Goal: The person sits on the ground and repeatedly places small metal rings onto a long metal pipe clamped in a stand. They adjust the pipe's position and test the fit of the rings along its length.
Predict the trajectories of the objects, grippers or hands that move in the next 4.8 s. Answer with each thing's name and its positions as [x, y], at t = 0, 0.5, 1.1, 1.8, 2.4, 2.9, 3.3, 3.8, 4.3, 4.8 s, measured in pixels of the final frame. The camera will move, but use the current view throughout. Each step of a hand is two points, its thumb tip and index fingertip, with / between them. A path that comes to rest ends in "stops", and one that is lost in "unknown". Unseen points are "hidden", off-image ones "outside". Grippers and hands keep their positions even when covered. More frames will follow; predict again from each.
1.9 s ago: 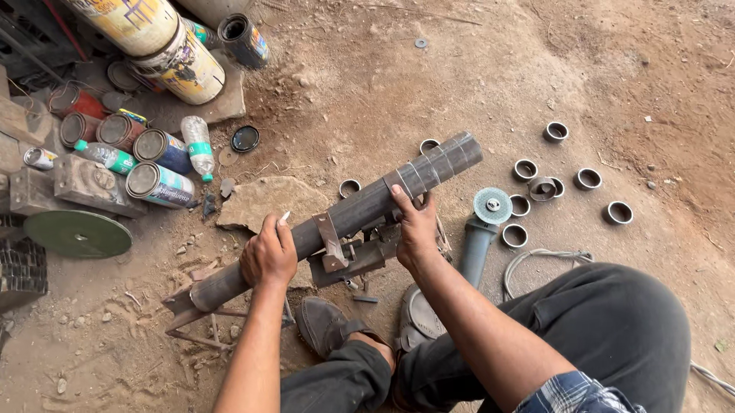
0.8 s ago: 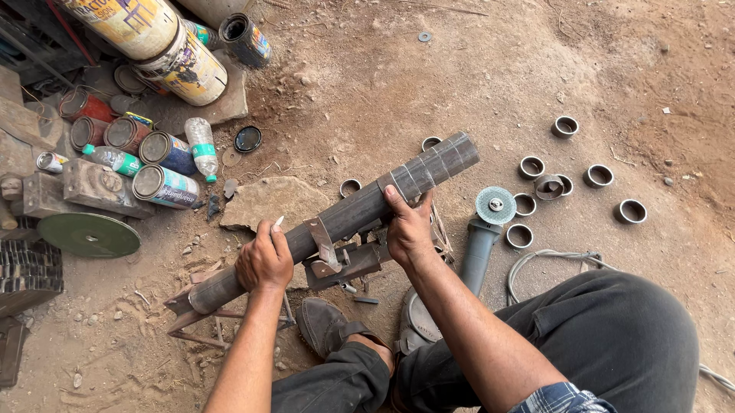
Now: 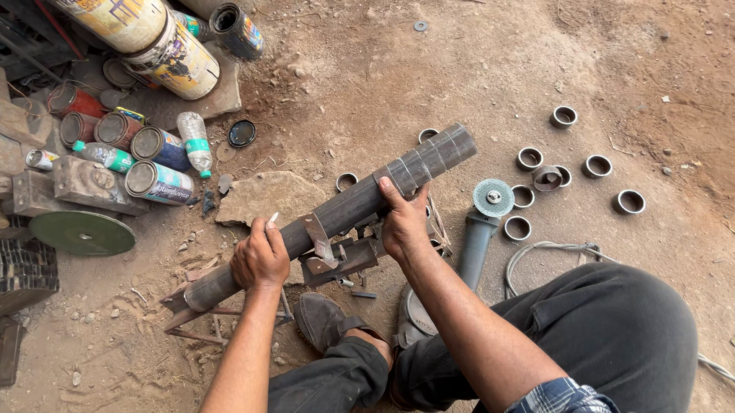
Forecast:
long metal pipe: [332, 217] [333, 217] [332, 217] [331, 216] [330, 217] [327, 217] [321, 222] [301, 242] [185, 338] [185, 338]
small white chalk piece: [272, 219] [273, 220] [274, 218] [273, 218] [272, 218] [271, 219] [275, 218] [267, 222] [232, 199] [245, 235]
left hand: [271, 222]/[267, 225] [271, 223]/[270, 223] [271, 221]/[270, 224] [269, 222]/[269, 225] [270, 221]/[268, 224] [270, 222]/[267, 223] [273, 222]/[271, 223] [262, 223]/[270, 230] [223, 203]/[241, 212] [230, 242]/[246, 243]
right hand: [381, 183]/[411, 165] [382, 183]/[412, 166] [381, 183]/[415, 168] [380, 185]/[412, 164] [380, 184]/[408, 166] [379, 183]/[406, 164] [383, 187]/[426, 171] [394, 256]/[387, 239] [315, 373]/[317, 330] [303, 405]/[299, 352]

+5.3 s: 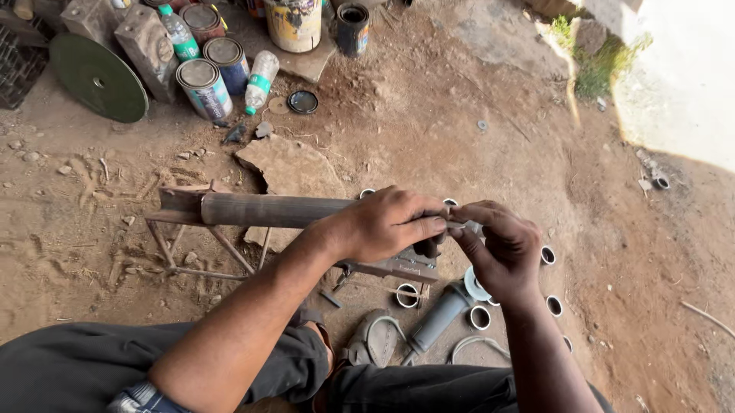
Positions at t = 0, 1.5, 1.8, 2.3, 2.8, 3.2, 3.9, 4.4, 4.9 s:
long metal pipe: [342, 215] [363, 206] [362, 210] [362, 214] [356, 215] [349, 219] [349, 220] [351, 217] [356, 215]
small white chalk piece: [452, 225] [497, 202] [480, 209] [447, 218] hidden hidden hidden hidden hidden
left hand: [445, 229]/[437, 242] [311, 203]/[331, 183] [318, 216]/[334, 189] [315, 207]/[335, 187] [323, 224]/[334, 195] [315, 224]/[328, 197] [320, 235]/[329, 196] [317, 235]/[328, 198] [332, 195]/[335, 181]
right hand: [450, 229]/[452, 211] [503, 206]/[503, 197] [484, 212]/[482, 205] [450, 218]/[450, 212] [446, 218]/[445, 211] [438, 223]/[437, 215] [440, 221]/[436, 214] [442, 221]/[439, 211] [442, 226]/[436, 215]

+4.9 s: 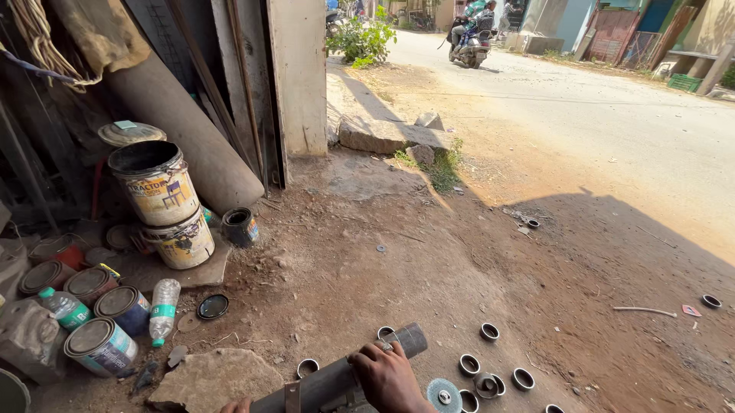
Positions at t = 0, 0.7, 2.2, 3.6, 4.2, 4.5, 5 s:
left hand: [253, 390]/[251, 374] [254, 386]/[252, 374] outside/[251, 405] outside/[253, 410] outside/[254, 385] outside/[259, 389] outside/[251, 409]
right hand: [361, 371]/[351, 363] [361, 376]/[353, 366] [365, 365]/[358, 357] [360, 356]/[352, 353] [361, 354]/[357, 354] [355, 353]/[355, 352] [350, 360]/[348, 355]

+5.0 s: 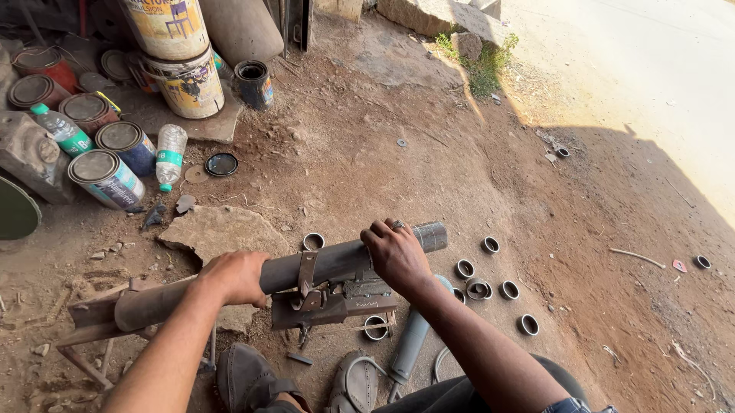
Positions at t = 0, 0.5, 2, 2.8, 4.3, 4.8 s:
left hand: [261, 308]/[263, 269] [262, 297]/[268, 272] [262, 304]/[266, 268] [265, 293]/[267, 260] [258, 291]/[265, 257] [267, 298]/[261, 257]

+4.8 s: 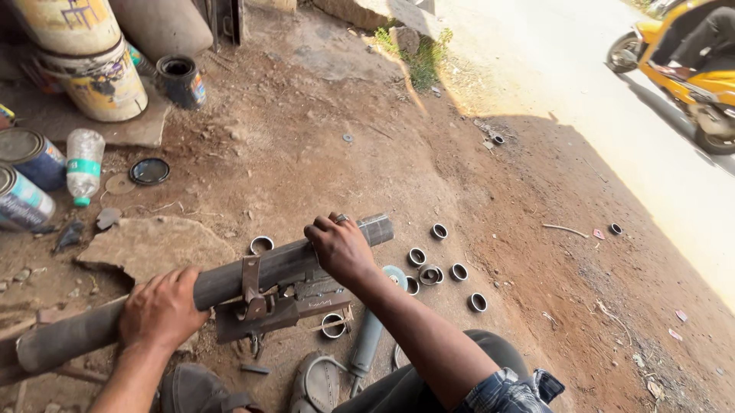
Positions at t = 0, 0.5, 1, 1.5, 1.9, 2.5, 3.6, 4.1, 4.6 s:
long metal pipe: [227, 282] [229, 284] [232, 284] [232, 285] [227, 284] [249, 279] stops
small white chalk piece: hidden hidden hidden hidden hidden [339, 235] [371, 274] hidden hidden
left hand: [207, 313]/[196, 270] [200, 314]/[196, 273] [192, 319]/[189, 288] [196, 314]/[186, 273] [191, 325]/[182, 270] [214, 412]/[196, 407] outside/[287, 401] outside/[374, 405] outside
right hand: [314, 243]/[311, 237] [315, 248]/[311, 241] [317, 251]/[309, 247] [315, 239]/[309, 235] [321, 241]/[317, 236] [344, 231]/[340, 227] [387, 270]/[380, 270] [404, 246]/[400, 243] [398, 287]/[396, 279]

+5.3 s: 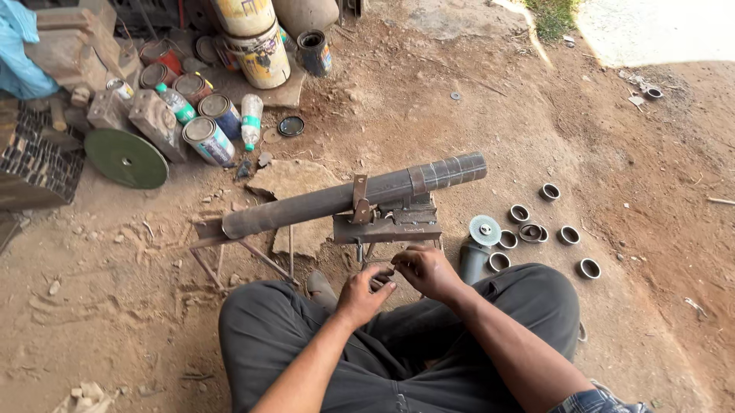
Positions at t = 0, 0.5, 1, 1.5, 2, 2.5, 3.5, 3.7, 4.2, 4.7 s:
left hand: [392, 285]/[389, 271] [388, 275]/[383, 270] [389, 268]/[387, 265] [393, 275]/[389, 275] [391, 277]/[389, 276] [390, 269]/[385, 265] [387, 266]/[384, 262] [389, 267]/[386, 264] [381, 262]/[379, 261] [380, 268]/[380, 270]

